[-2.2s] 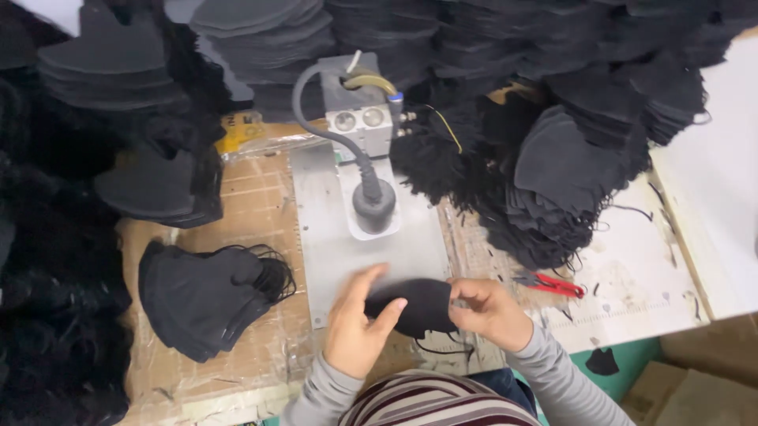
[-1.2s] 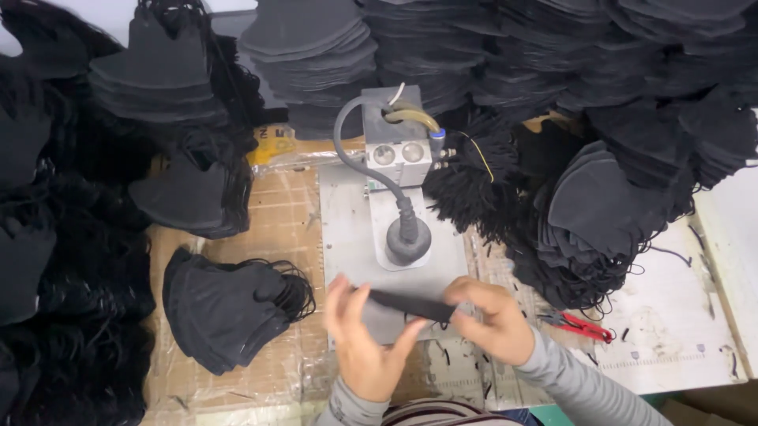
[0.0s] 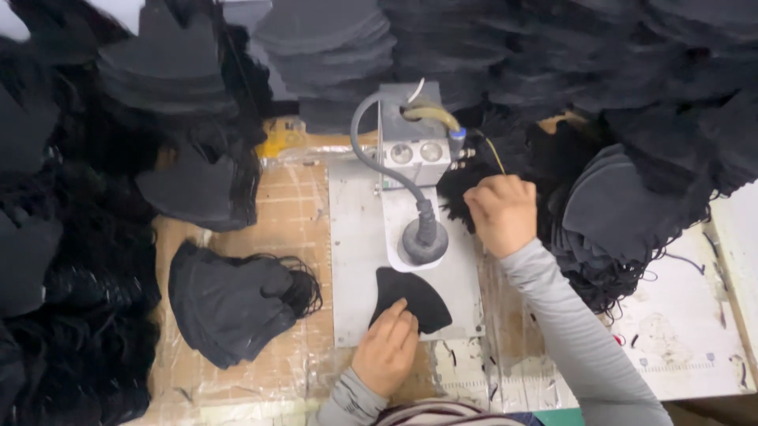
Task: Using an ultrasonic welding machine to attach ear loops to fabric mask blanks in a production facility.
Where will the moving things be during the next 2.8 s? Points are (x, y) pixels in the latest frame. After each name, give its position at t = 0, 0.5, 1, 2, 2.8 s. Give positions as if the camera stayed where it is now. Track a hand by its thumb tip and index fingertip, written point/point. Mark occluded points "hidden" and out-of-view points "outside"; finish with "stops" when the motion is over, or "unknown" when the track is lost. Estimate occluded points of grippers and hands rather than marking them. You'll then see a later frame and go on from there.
black fabric mask: (410, 301) (406, 304) (385, 310) (361, 268) (355, 251)
left hand: (411, 339)/(413, 318) (412, 316)/(410, 309) (386, 340)/(385, 325) (402, 295)/(389, 262) (394, 279)/(380, 246)
right hand: (471, 202)/(470, 197) (450, 316)/(443, 299) (457, 308)/(443, 295) (418, 254)/(418, 239) (455, 276)/(444, 267)

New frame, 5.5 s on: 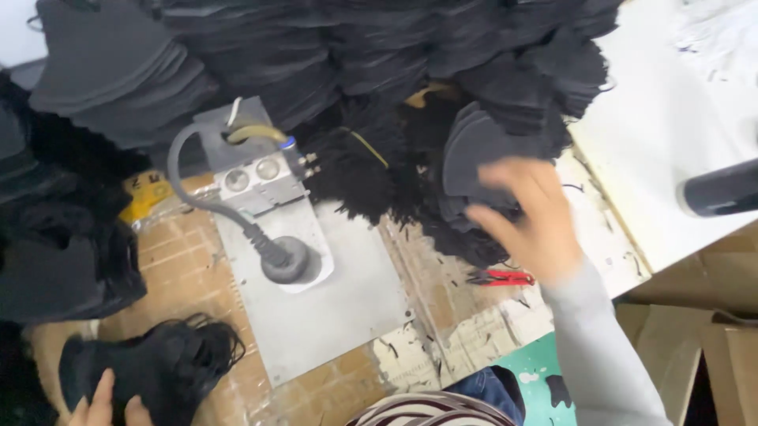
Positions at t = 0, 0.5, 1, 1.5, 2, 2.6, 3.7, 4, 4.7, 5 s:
black fabric mask: (136, 369) (102, 412) stops
black fabric mask: (495, 160) (469, 183) (316, 320) (288, 318) (283, 314) (279, 312) (272, 292) (267, 288) (267, 284) (294, 306)
black elastic ear loop: hidden hidden hidden hidden hidden (356, 285) (360, 296) (355, 298) (343, 304) (337, 306)
left hand: (131, 398)/(109, 382) (227, 397)/(214, 379) (316, 362)/(314, 349) (321, 324)/(309, 297) (327, 318)/(305, 291) (325, 318)/(300, 287) (315, 298)/(285, 270) (312, 292)/(281, 264) (311, 287)/(277, 260) (287, 322)/(272, 291)
right hand: (475, 228)/(488, 196) (454, 236)/(454, 231) (377, 267)/(368, 260) (355, 206)/(352, 203) (358, 248)/(353, 238) (347, 275)/(339, 263) (363, 289)/(350, 288) (349, 271)/(343, 255) (349, 264)/(343, 253) (365, 270)/(359, 255)

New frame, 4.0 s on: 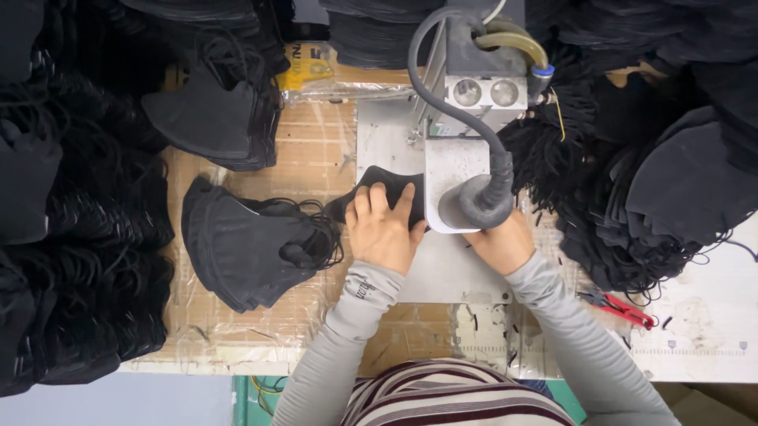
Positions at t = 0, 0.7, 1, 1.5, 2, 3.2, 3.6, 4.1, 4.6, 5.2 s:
black fabric mask: (385, 201) (384, 197) (413, 232) (385, 257) (228, 263) (250, 244) stops
black fabric mask: hidden hidden hidden (738, 193) (738, 193) (417, 251) (403, 236) (397, 231) (387, 208) (384, 201)
black elastic ear loop: (476, 253) (465, 253) (460, 253) (468, 278) hidden hidden hidden hidden hidden hidden
black elastic ear loop: hidden hidden hidden (533, 245) (533, 245) (517, 240) (506, 245) (493, 250) (478, 256) hidden
left hand: (424, 226)/(410, 184) (424, 220)/(406, 179) (400, 244)/(402, 208) (354, 268)/(352, 240) (225, 289)/(209, 265) (422, 286)/(416, 253) (430, 263)/(430, 223) (432, 260)/(425, 222) (422, 236)/(415, 198) (423, 228)/(414, 190)
right hand: (463, 222)/(463, 204) (463, 215)/(463, 201) (488, 229)/(488, 212) (493, 279)/(484, 257) (606, 206)/(628, 179) (502, 264)/(501, 258) (465, 221)/(467, 209) (451, 216)/(452, 199) (476, 246)/(465, 237) (460, 217)/(461, 203)

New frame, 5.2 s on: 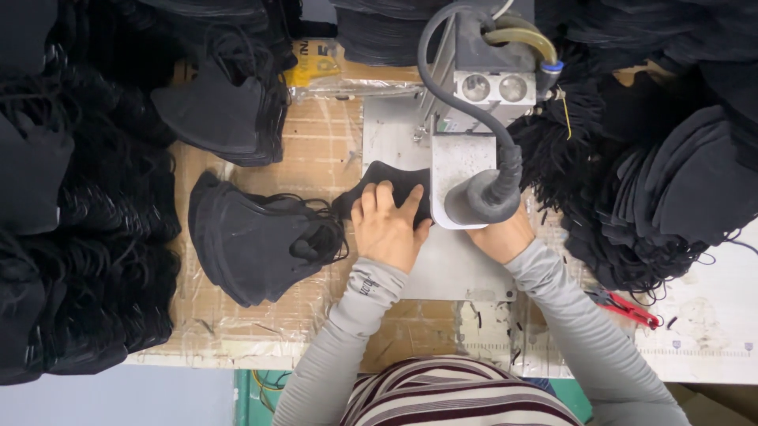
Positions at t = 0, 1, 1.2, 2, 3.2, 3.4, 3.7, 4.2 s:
black fabric mask: (388, 196) (269, 235) (255, 241) (271, 234) stops
black fabric mask: hidden (738, 190) (721, 193) (548, 301) (412, 228) (411, 226) stops
left hand: (428, 225)/(419, 186) (260, 258)/(237, 229) (254, 263)/(211, 236) (529, 336)/(521, 295) (448, 260)/(441, 217) (447, 259)/(441, 219) (447, 259)/(440, 217) (444, 256)/(436, 215)
right hand: (464, 214)/(466, 200) (687, 241)/(724, 201) (696, 234)/(708, 211) (561, 322)/(576, 306) (487, 218)/(484, 204) (515, 232)/(507, 220) (486, 224)/(483, 207) (465, 212)/(468, 198)

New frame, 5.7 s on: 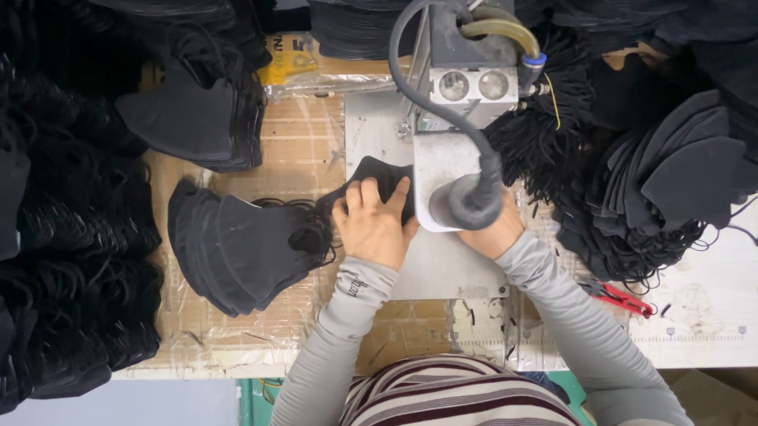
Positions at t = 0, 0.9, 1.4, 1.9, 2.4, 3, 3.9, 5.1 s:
black fabric mask: (377, 189) (288, 241) (242, 231) (254, 256) stops
black fabric mask: (693, 181) (693, 181) (701, 173) (730, 191) (438, 253) (401, 233) (396, 225) (383, 194)
left hand: (417, 221)/(405, 178) (294, 254)/(272, 216) (247, 262)/(212, 230) (363, 283)/(352, 258) (415, 293)/(427, 281) (424, 259)/(428, 221) (432, 256)/(422, 215) (427, 220)/(409, 178)
right hand: (453, 213)/(453, 200) (687, 225)/(712, 203) (667, 208)/(711, 176) (676, 223)/(683, 219) (521, 228)/(521, 220) (524, 208)/(518, 202) (454, 210)/(454, 193) (458, 211)/(461, 194)

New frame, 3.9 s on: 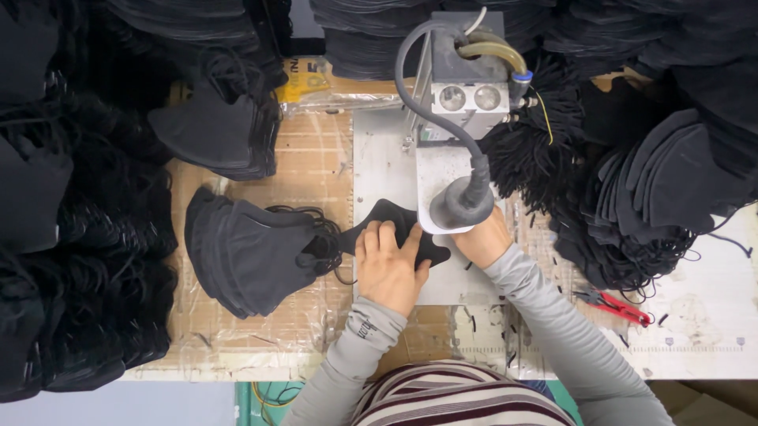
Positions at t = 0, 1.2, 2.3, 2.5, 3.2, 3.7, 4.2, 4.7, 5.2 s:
black fabric mask: (392, 234) (380, 204) (287, 234) (286, 228) hidden hidden hidden hidden hidden
stack of black masks with ear loops: (253, 252) (253, 252) (268, 240) (267, 235) (271, 282) (300, 284) (315, 274) (232, 97) (152, 94)
left hand: (427, 264)/(417, 224) (422, 229)/(405, 189) (294, 252)/(196, 236) (288, 250)/(192, 233) (302, 315)/(204, 268) (322, 302)/(244, 252) (318, 291)/(288, 257) (230, 112)/(202, 128) (143, 148)/(131, 156)
right hand: (448, 221)/(448, 205) (452, 222)/(454, 206) (607, 238)/(607, 238) (554, 247)/(548, 236) (325, 302)/(294, 244) (329, 310)/(276, 254) (324, 299)/(290, 241) (464, 338)/(453, 325) outside

